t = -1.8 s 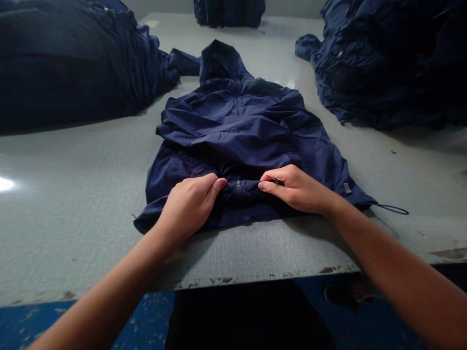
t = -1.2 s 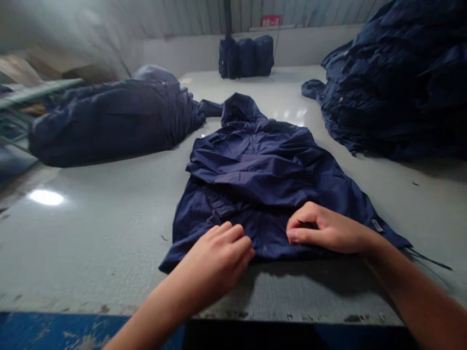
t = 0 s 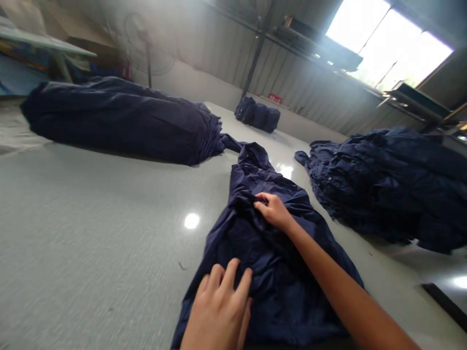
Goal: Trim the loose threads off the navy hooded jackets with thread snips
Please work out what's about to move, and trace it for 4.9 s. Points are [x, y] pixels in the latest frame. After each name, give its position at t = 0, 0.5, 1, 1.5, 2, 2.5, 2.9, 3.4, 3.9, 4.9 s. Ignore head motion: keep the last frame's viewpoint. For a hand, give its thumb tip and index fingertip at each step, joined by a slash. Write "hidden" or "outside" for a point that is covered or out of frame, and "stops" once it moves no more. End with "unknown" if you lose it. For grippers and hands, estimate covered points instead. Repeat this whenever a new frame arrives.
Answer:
navy hooded jacket: [270, 243] [279, 237] [294, 238] [273, 255] [255, 252] [261, 248] [261, 251] [265, 254] [267, 248] [313, 281]
metal thread snips: [261, 201] [288, 281] [337, 287] [296, 243] [273, 219] [274, 214] [279, 213] [285, 211] [291, 209] [371, 265]
left hand: [235, 296]/[246, 271] [317, 217]/[311, 215] [295, 219]/[293, 222] [266, 214]/[266, 202] [252, 203]/[249, 195] [253, 206]/[251, 202] [263, 202]/[259, 197] [261, 203]/[255, 201] [250, 207]/[256, 209] [278, 280]/[289, 290]
right hand: [252, 202]/[250, 202] [285, 282]/[279, 261] [327, 279]/[319, 276] [287, 195]/[278, 193] [269, 213]/[269, 201] [268, 211]/[268, 193] [271, 206]/[267, 210] [282, 201]/[279, 207] [280, 210]/[284, 209] [365, 236]/[353, 240]

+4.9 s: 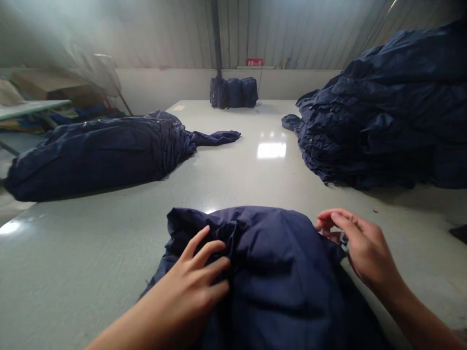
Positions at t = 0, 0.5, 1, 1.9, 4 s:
navy hooded jacket: [263, 277] [247, 279] [236, 243] [238, 188] outside
metal thread snips: [343, 241] [309, 280] hidden hidden hidden
left hand: [220, 286]/[232, 294] [216, 291]/[223, 285] [219, 244]/[222, 221] [209, 202]/[212, 199] [413, 88]/[411, 76]
right hand: [334, 208]/[325, 214] [285, 269]/[283, 269] [261, 231]/[264, 212] [270, 168]/[272, 161] outside

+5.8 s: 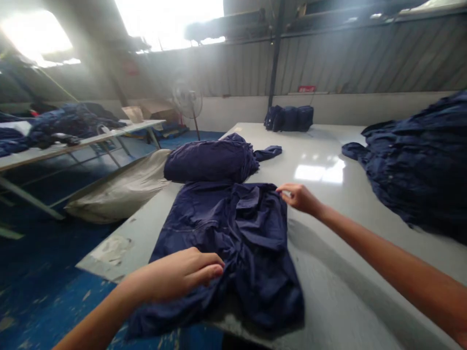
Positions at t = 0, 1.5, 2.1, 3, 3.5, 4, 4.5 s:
navy hooded jacket: [230, 243] [314, 232] [315, 224] [307, 222] stops
metal thread snips: hidden [351, 253] [350, 272] [345, 269] [342, 266] [348, 267] [357, 259]
left hand: [215, 270]/[217, 270] [334, 291]/[331, 270] [330, 267]/[330, 269] [328, 264]/[326, 267] [329, 264]/[327, 266] [331, 260]/[328, 269] [327, 260]/[329, 263]
right hand: [284, 195]/[279, 195] [347, 262]/[339, 251] [353, 279]/[341, 268] [347, 273]/[336, 259] [345, 270]/[331, 258] [346, 273]/[337, 263] [347, 261]/[341, 260]

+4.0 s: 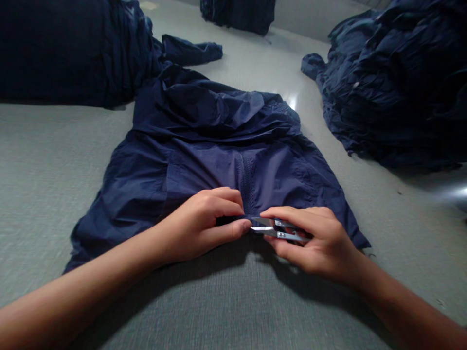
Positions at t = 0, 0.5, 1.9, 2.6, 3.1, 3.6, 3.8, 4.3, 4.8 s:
metal thread snips: [276, 228] [291, 215] [265, 221] [307, 217] [283, 235] [274, 224] [269, 222] [265, 218] [263, 219]
left hand: [251, 224]/[246, 236] [245, 222]/[249, 226] [246, 221]/[241, 228] [247, 209]/[234, 227] [235, 198]/[237, 198] [236, 198]/[239, 199] [235, 197]/[238, 197] [234, 201]/[243, 215] [232, 202]/[246, 212]
right hand: [271, 238]/[261, 225] [276, 222]/[268, 219] [261, 230]/[250, 213] [297, 227]/[283, 208] [278, 246]/[277, 239] [267, 238]/[266, 231] [264, 235]/[261, 228] [259, 230]/[259, 223] [258, 234]/[258, 225]

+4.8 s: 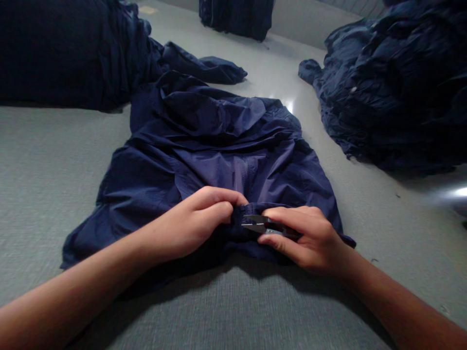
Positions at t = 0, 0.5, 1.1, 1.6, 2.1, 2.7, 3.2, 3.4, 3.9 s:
navy hooded jacket: [217, 170] [218, 171] [215, 171] [232, 166] [230, 170] [235, 169] [248, 168] [249, 168] [240, 168]
metal thread snips: [266, 226] [266, 226] [294, 214] [302, 191] [305, 186] [321, 212] [296, 241] [295, 243] [300, 246]
left hand: [234, 208]/[248, 218] [236, 208]/[249, 220] [237, 209]/[248, 220] [239, 200]/[240, 188] [251, 247]/[267, 226] [266, 242]/[264, 251] [263, 239]/[264, 248] [264, 238]/[267, 247] [251, 252]/[257, 246]
right hand: [260, 242]/[260, 232] [258, 243]/[260, 234] [281, 222]/[275, 220] [298, 193]/[288, 200] [305, 189]/[294, 197] [316, 220]/[309, 227] [296, 254]/[325, 262] [295, 254]/[324, 263] [299, 258]/[310, 264]

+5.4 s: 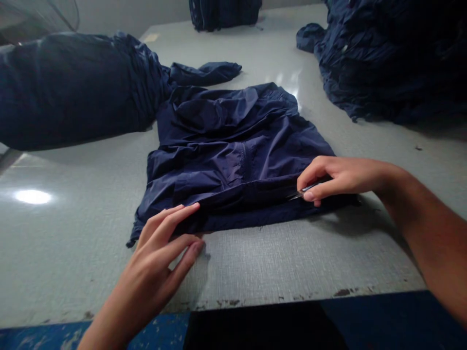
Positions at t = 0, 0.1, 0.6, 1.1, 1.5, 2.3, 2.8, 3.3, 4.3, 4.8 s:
navy hooded jacket: [233, 160] [234, 162] [224, 165] [233, 150] [245, 149] [208, 165] [201, 167] [225, 160] [246, 158] [246, 159]
metal thread snips: [305, 192] [305, 188] [295, 187] [284, 185] [288, 178] [280, 203] [213, 259] [188, 192] [197, 212] [194, 214]
left hand: [193, 245]/[201, 242] [173, 240]/[175, 235] [255, 226]/[257, 227] [253, 191]/[251, 197] [260, 187]/[261, 190] [137, 268]/[144, 246] [149, 255]/[155, 243] [173, 225]/[173, 235] [175, 223]/[174, 228] [171, 223]/[171, 230]
right hand: [303, 202]/[312, 204] [304, 199]/[313, 201] [286, 204]/[292, 200] [275, 196]/[279, 199] [275, 186]/[280, 192] [259, 210]/[250, 212] [210, 258]/[219, 270] [181, 198]/[192, 202] [197, 222]/[207, 217] [197, 221]/[205, 218]

